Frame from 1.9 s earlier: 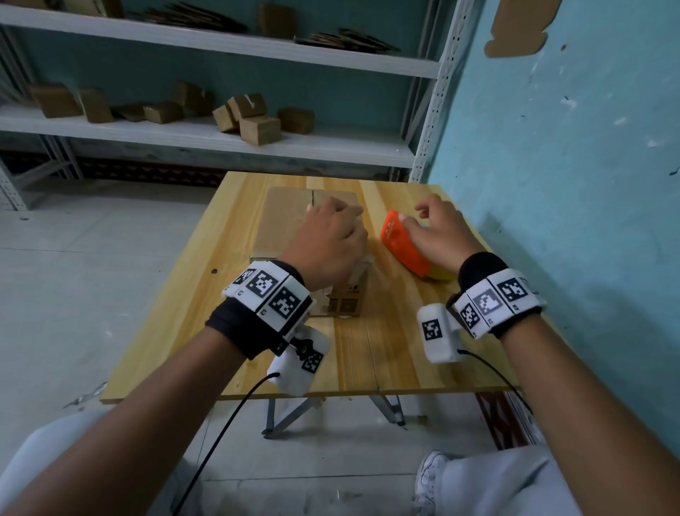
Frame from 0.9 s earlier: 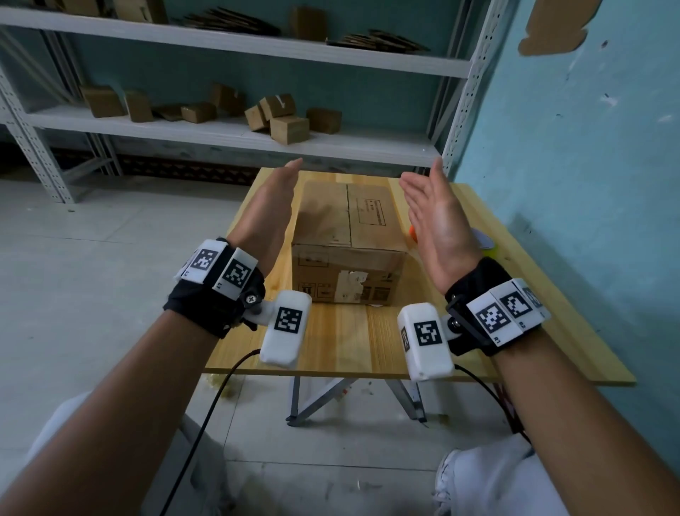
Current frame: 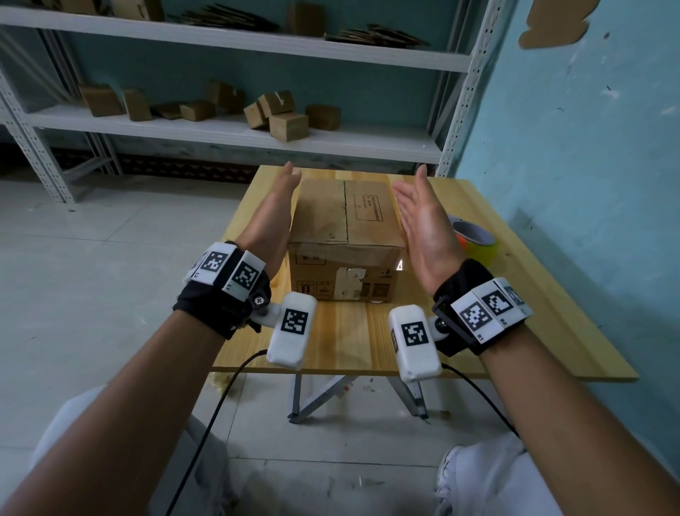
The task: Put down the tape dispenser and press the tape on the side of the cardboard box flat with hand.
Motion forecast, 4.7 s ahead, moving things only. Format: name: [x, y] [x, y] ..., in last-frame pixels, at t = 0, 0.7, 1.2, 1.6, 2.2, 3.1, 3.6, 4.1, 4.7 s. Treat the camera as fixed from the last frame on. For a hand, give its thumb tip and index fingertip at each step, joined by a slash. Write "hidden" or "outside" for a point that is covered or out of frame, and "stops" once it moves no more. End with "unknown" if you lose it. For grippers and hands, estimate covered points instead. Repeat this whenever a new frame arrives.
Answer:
left hand: [295, 169]/[293, 163] [302, 181]/[305, 167] [291, 180]/[286, 173] [296, 184]/[296, 177] [296, 187]/[297, 181] [306, 191]/[325, 201] [306, 194]/[315, 178] [337, 241]/[342, 220] [344, 248]/[346, 222]
right hand: [424, 169]/[394, 181] [420, 173]/[395, 184] [421, 177]/[396, 188] [422, 181]/[398, 190] [416, 183]/[395, 191] [416, 186]/[393, 189] [401, 192]/[380, 186] [355, 242]/[348, 222] [356, 247]/[348, 221]

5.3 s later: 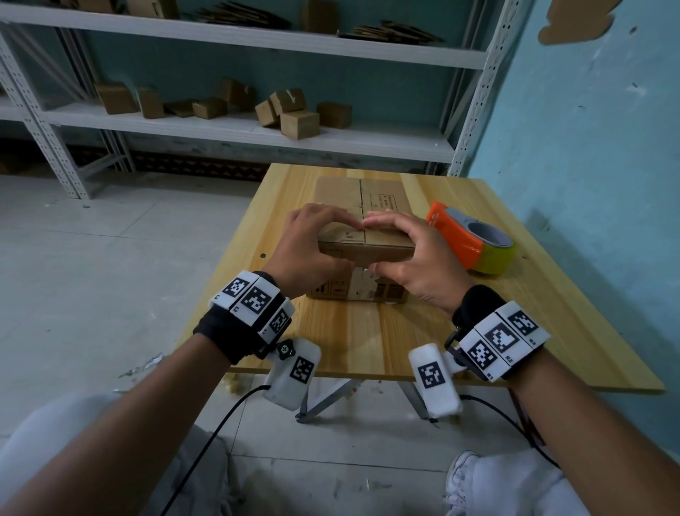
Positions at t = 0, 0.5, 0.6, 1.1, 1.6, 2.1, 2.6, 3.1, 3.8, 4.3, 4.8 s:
left hand: [351, 262]/[358, 222] [333, 255]/[349, 227] [325, 260]/[348, 227] [323, 246]/[339, 220] [324, 257]/[337, 217] [318, 251]/[304, 251] [319, 234]/[300, 246] [317, 252]/[335, 215] [299, 253]/[306, 222] [306, 258]/[318, 221] [312, 257]/[317, 224]
right hand: [369, 267]/[365, 222] [394, 259]/[378, 222] [398, 267]/[375, 224] [410, 255]/[394, 225] [409, 267]/[392, 226] [412, 259]/[427, 268] [414, 244]/[430, 267] [406, 259]/[400, 231] [410, 241]/[402, 233] stops

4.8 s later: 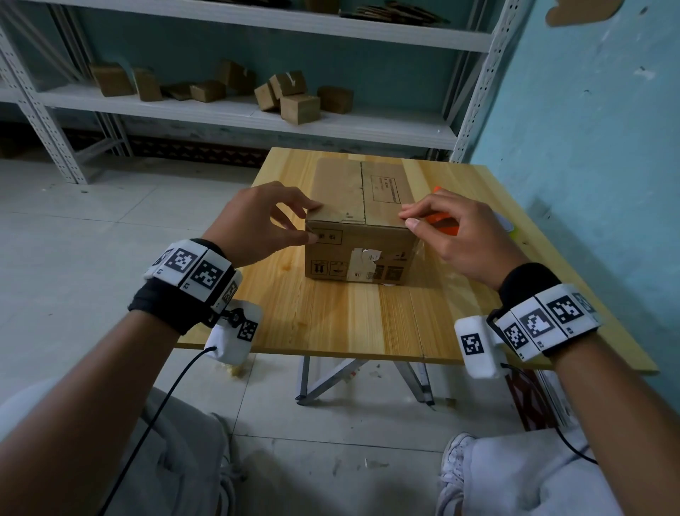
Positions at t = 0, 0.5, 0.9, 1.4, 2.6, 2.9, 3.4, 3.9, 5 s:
left hand: [314, 239]/[318, 206] [315, 233]/[317, 205] [316, 232]/[317, 208] [314, 239]/[318, 205] [322, 224]/[317, 204] [318, 221]/[336, 199] [314, 218]/[332, 200] stops
right hand: [411, 221]/[404, 217] [412, 219]/[404, 217] [410, 221]/[402, 217] [418, 217]/[403, 216] [412, 258]/[421, 247] [415, 245]/[419, 238] [413, 247]/[406, 211] [415, 243]/[406, 212] [414, 243]/[403, 207]

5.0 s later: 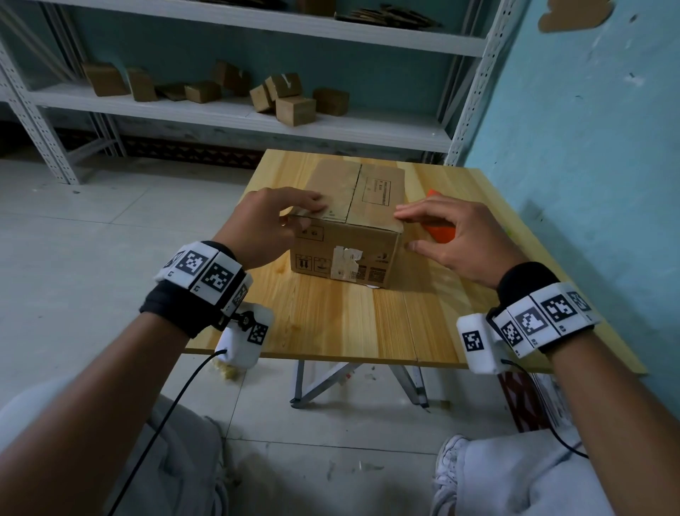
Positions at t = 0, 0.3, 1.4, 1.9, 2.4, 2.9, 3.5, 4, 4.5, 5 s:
left hand: [306, 219]/[324, 202] [308, 219]/[324, 201] [321, 221]/[332, 204] stops
right hand: [408, 247]/[396, 211] [414, 239]/[411, 216] [386, 239]/[387, 233] [427, 209]/[416, 187] [402, 237]/[399, 209] [414, 237]/[405, 209] [410, 225]/[405, 211] [405, 237]/[406, 210] [393, 241]/[400, 216] [402, 246]/[402, 214]

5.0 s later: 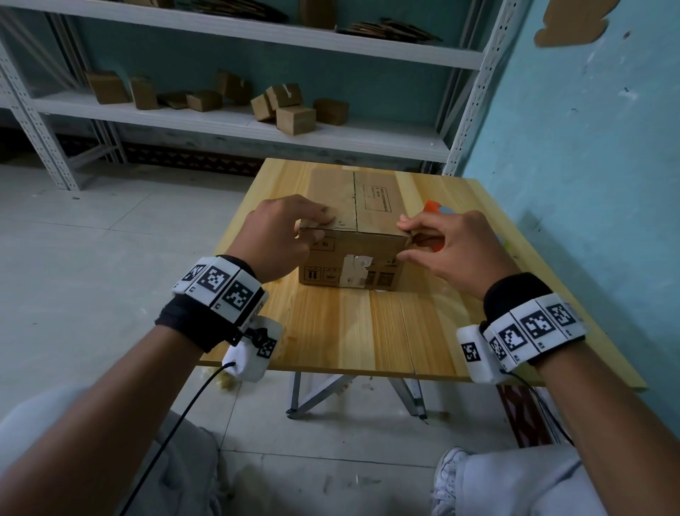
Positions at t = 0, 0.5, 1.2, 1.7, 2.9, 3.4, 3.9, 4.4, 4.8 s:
brown cardboard box: [354, 228] [354, 228] [354, 228] [355, 228] [335, 224] [347, 233] [349, 227] [354, 229] [356, 232]
left hand: [321, 229]/[332, 211] [322, 230]/[333, 213] [321, 229]/[332, 211] [321, 230]/[332, 212] [371, 219]/[361, 217] [337, 231]/[363, 207] [346, 219]/[354, 208] [350, 223]/[351, 208] [357, 227]/[339, 198]
right hand: [400, 257]/[400, 225] [388, 251]/[400, 227] [395, 246]/[400, 224] [402, 241]/[400, 221] [382, 216]/[372, 216] [412, 210]/[406, 197] [398, 212]/[396, 218] [390, 216]/[395, 230] [375, 225]/[376, 234]

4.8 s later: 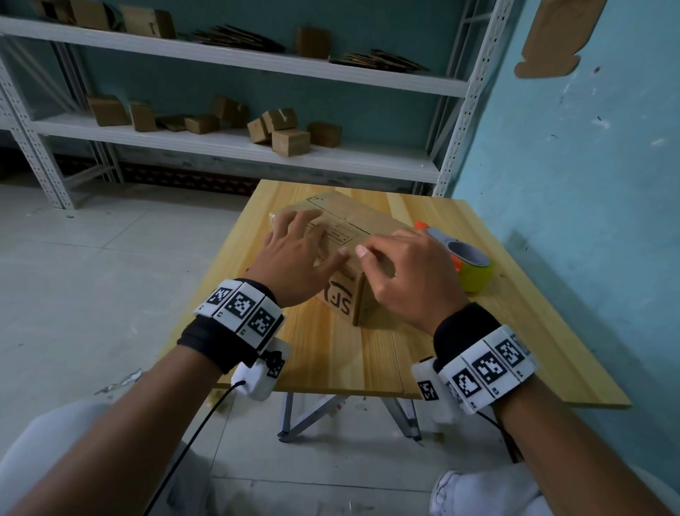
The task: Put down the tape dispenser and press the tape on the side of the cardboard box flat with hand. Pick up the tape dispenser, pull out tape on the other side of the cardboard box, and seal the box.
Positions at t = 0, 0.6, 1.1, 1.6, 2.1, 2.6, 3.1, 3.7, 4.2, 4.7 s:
brown cardboard box: [345, 253] [360, 254] stops
orange tape dispenser with tape roll: [458, 257] [458, 257] [458, 257] [436, 256] [433, 259] [476, 247] [488, 245] [388, 246] [361, 235] [358, 239]
left hand: [346, 249]/[329, 221] [327, 241]/[329, 213] [333, 241]/[341, 225] [332, 242]/[340, 226] [334, 243]/[339, 227] [334, 242]/[341, 227] [337, 237]/[344, 228] [325, 172]/[347, 222] [325, 171]/[325, 223] [329, 170]/[322, 227]
right hand: [363, 247]/[364, 256] [414, 229]/[412, 216] [441, 232]/[446, 223] [416, 250]/[442, 227] [416, 257]/[437, 235] [473, 230]/[471, 223] [489, 175]/[482, 196] [400, 167]/[409, 178] [372, 159]/[386, 170] [368, 159]/[388, 175]

